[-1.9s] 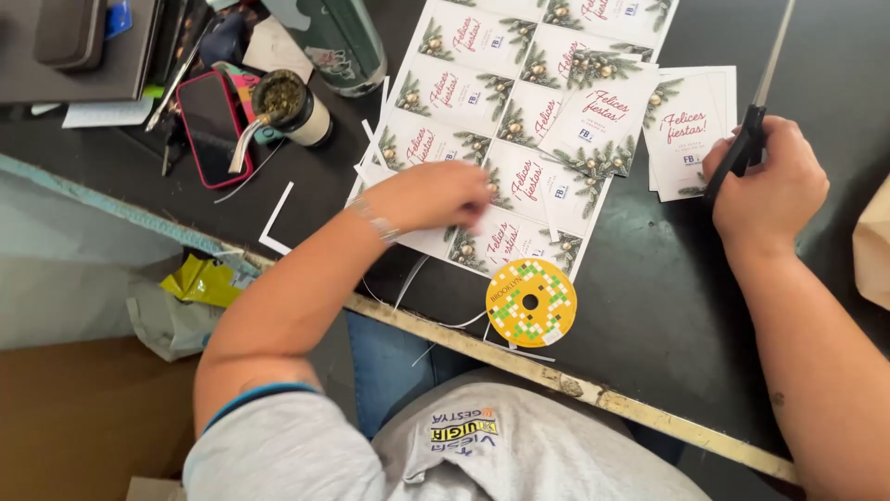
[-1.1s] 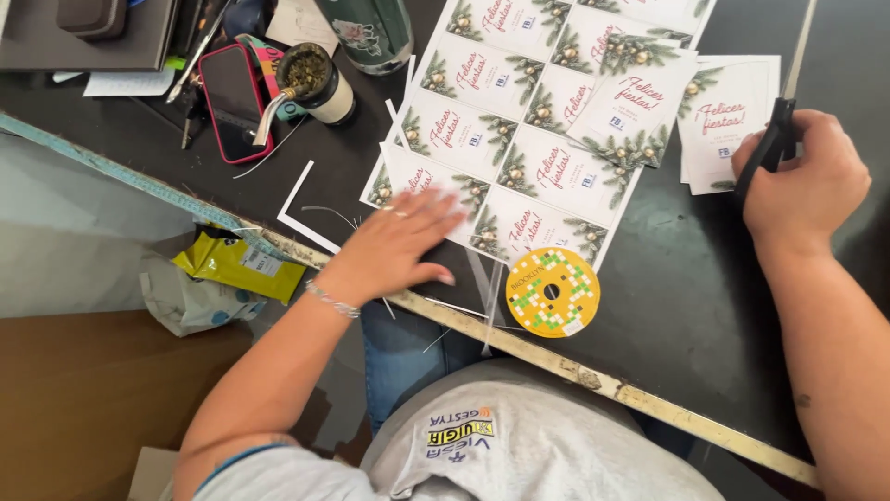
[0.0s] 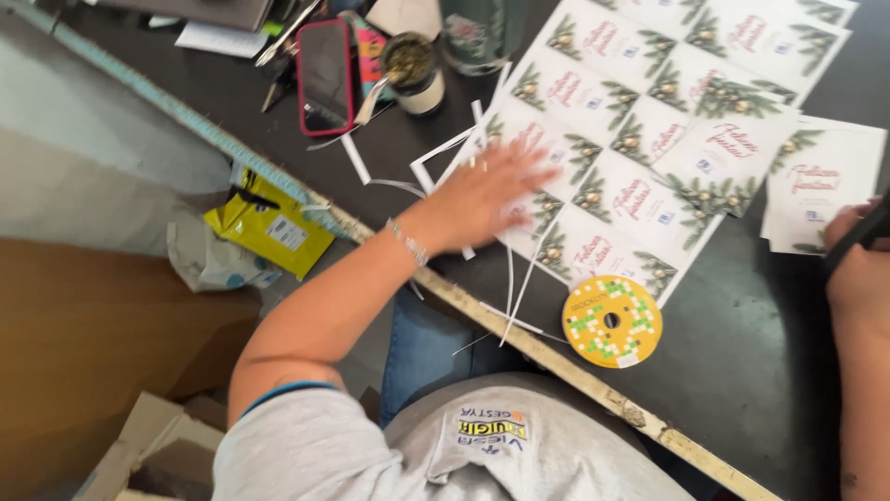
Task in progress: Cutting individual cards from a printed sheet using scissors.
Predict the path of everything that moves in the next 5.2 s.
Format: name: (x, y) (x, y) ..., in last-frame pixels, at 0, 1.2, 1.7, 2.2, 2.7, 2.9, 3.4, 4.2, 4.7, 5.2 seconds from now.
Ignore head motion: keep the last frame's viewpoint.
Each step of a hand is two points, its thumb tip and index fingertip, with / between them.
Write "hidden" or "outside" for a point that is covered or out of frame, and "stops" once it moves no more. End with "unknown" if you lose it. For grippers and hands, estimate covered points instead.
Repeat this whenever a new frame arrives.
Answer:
black-handled scissors: (865, 227) (872, 199) (836, 217) (824, 228) outside outside outside (889, 221) (841, 237) (855, 236)
Felices fiestas greeting card: (823, 184) (823, 184) (810, 181) (824, 180) outside (837, 170) (826, 155) (788, 130) (798, 130) (806, 143)
left hand: (535, 225)/(559, 172) (810, 199)/(832, 113) (810, 179)/(830, 125) (811, 162)/(848, 117) (863, 191)/(848, 221) (838, 165)/(820, 190) (835, 168)/(823, 171) (852, 153)/(812, 211) (863, 158)/(839, 193) (889, 178)/(866, 199)
right hand: (851, 210)/(851, 218) (784, 239)/(885, 197) (779, 262)/(844, 241) (819, 249)/(855, 225) outside (852, 231)/outside outside (790, 249)/(828, 227) (764, 266)/(781, 245) (777, 262)/(801, 241)

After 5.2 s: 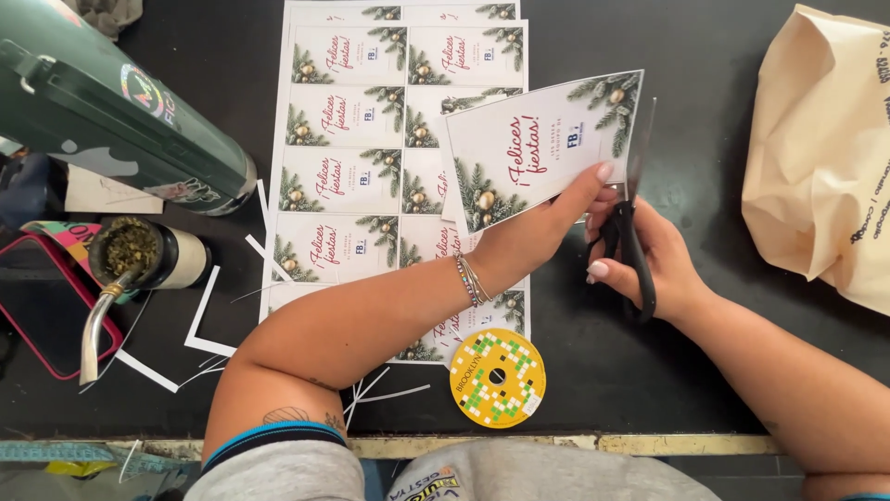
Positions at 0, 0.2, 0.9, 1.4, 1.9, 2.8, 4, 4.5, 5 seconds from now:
left hand: (615, 169)/(612, 183) (616, 169)/(612, 183) (628, 181)/(610, 219) (616, 180)/(603, 207) (620, 187)/(600, 210) (617, 192)/(600, 226) (620, 185)/(613, 219) stops
right hand: (588, 259)/(594, 225) (585, 266)/(592, 229) (579, 266)/(591, 235) (580, 267)/(589, 236) (581, 265)/(589, 238) (583, 261)/(589, 250) (588, 258)/(598, 255) stops

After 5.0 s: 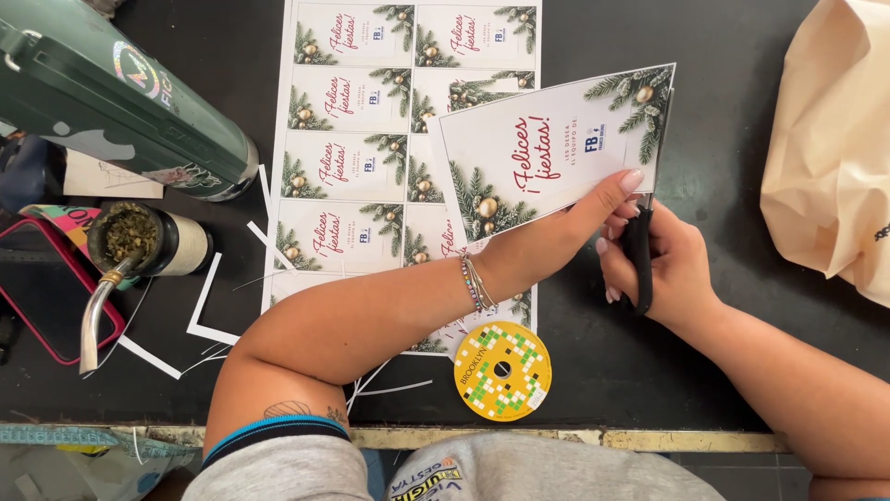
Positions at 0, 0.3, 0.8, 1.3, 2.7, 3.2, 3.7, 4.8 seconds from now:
black-handled scissors: (645, 206) (645, 207) (678, 196) (678, 198) (687, 191) (733, 159) (735, 162) (690, 170)
Felices fiestas greeting card: (556, 147) (555, 147) (579, 172) (585, 178) (583, 170) (590, 97) (599, 177) (606, 83)
left hand: (636, 181)/(633, 207) (635, 177)/(630, 202) (657, 217)/(649, 243) (656, 215)/(650, 243) (662, 220)/(662, 243) (594, 184)/(632, 166) (614, 186)/(591, 176) (620, 154)/(565, 64)
right hand: (603, 243)/(616, 245) (604, 245)/(620, 245) (606, 236)/(627, 242) (610, 236)/(630, 247) (610, 231)/(639, 237) (661, 201)/(678, 190) (646, 208)/(677, 189) (620, 215)/(650, 193)

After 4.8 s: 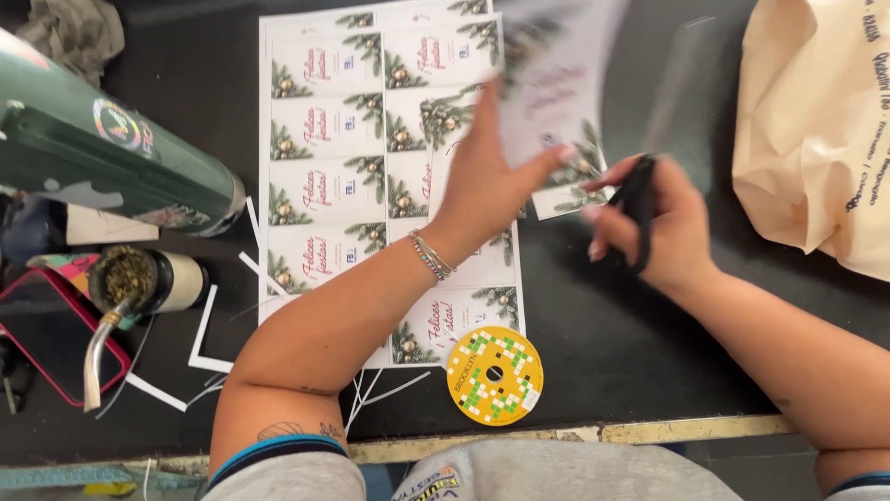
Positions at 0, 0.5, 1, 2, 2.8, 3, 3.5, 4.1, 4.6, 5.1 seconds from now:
black-handled scissors: (648, 160) (605, 187) (605, 193) (605, 196) (608, 197) (607, 198) (608, 196) (631, 196) (639, 198) (639, 200)
Felices fiestas greeting card: (553, 86) (521, 53) (526, 61) (531, 69) (536, 71) (535, 72) (537, 72) (569, 95) (579, 105) (578, 105)
left hand: (573, 152)/(516, 72) (554, 128)/(421, 6) (566, 138)/(564, 78) (566, 143)/(560, 61) (571, 147)/(563, 64) (572, 150)/(563, 64) (574, 151)/(565, 66) (589, 182)/(598, 93) (594, 191)/(606, 101) (596, 195)/(605, 104)
right hand: (588, 210)/(613, 186) (583, 242)/(580, 219) (581, 255)/(579, 228) (578, 247)/(584, 231) (575, 241)/(591, 238) (574, 239)/(591, 239) (575, 238)/(591, 238) (591, 240)/(605, 233) stops

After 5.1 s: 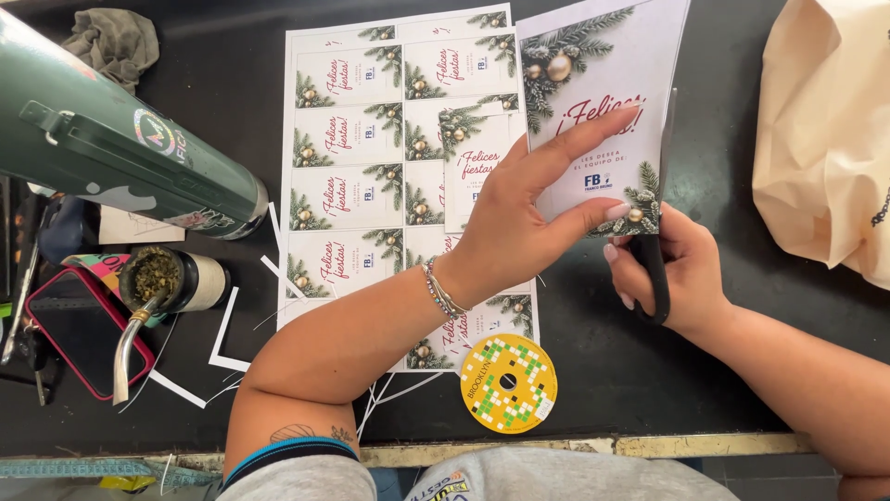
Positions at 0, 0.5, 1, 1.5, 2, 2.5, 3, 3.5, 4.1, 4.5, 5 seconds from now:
black-handled scissors: (659, 212) (657, 211) (657, 212) (674, 207) (672, 205) (690, 198) (690, 200) (690, 200) (688, 176) (690, 141) (753, 126)
Felices fiestas greeting card: (599, 118) (597, 119) (597, 118) (619, 142) (618, 141) (636, 165) (637, 167) (640, 168) (633, 116) (556, 170) (619, 125)
left hand: (616, 206)/(627, 117) (617, 208)/(624, 117) (616, 207)/(625, 117) (632, 233)/(643, 144) (629, 231)/(642, 145) (639, 252)/(658, 165) (641, 254)/(658, 169) (642, 256)/(662, 171) (611, 203)/(622, 117) (503, 219)/(563, 136) (564, 192)/(566, 168)
right hand: (613, 247)/(627, 248) (608, 248)/(627, 246) (607, 247)/(627, 248) (632, 262)/(639, 250) (625, 252)/(640, 246) (619, 241)/(639, 210) (618, 244)/(640, 221) (618, 245)/(642, 228) (632, 219)/(653, 207) (639, 189)/(651, 177) (682, 157)/(707, 156)

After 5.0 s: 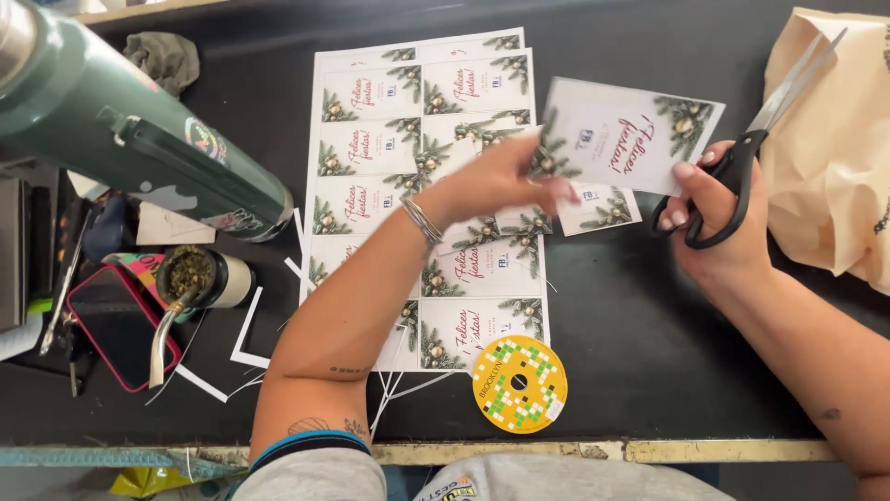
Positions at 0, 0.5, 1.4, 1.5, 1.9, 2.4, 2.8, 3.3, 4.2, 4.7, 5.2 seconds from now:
black-handled scissors: (752, 136) (751, 145) (616, 234) (613, 234) (632, 216) (636, 213) (641, 212) stops
Felices fiestas greeting card: (626, 136) (631, 140) (493, 105) (490, 107) (534, 130) (551, 150) (552, 155) (557, 159) stops
left hand: (573, 194)/(575, 174) (610, 205)/(613, 200) (539, 123)/(552, 175) (537, 124)/(556, 167) (591, 161)/(600, 179) (614, 185)/(616, 197) (612, 182)/(622, 195) (616, 192)/(625, 198) (619, 198)/(627, 203) (620, 193)/(632, 201) (621, 197)/(633, 207)
right hand: (685, 165)/(710, 165) (675, 178)/(705, 175) (594, 289)/(597, 268) (592, 291)/(595, 270) (601, 270)/(603, 254) (603, 266)/(607, 245) (605, 264)/(607, 242) (605, 266)/(605, 240) (606, 264)/(611, 253) stops

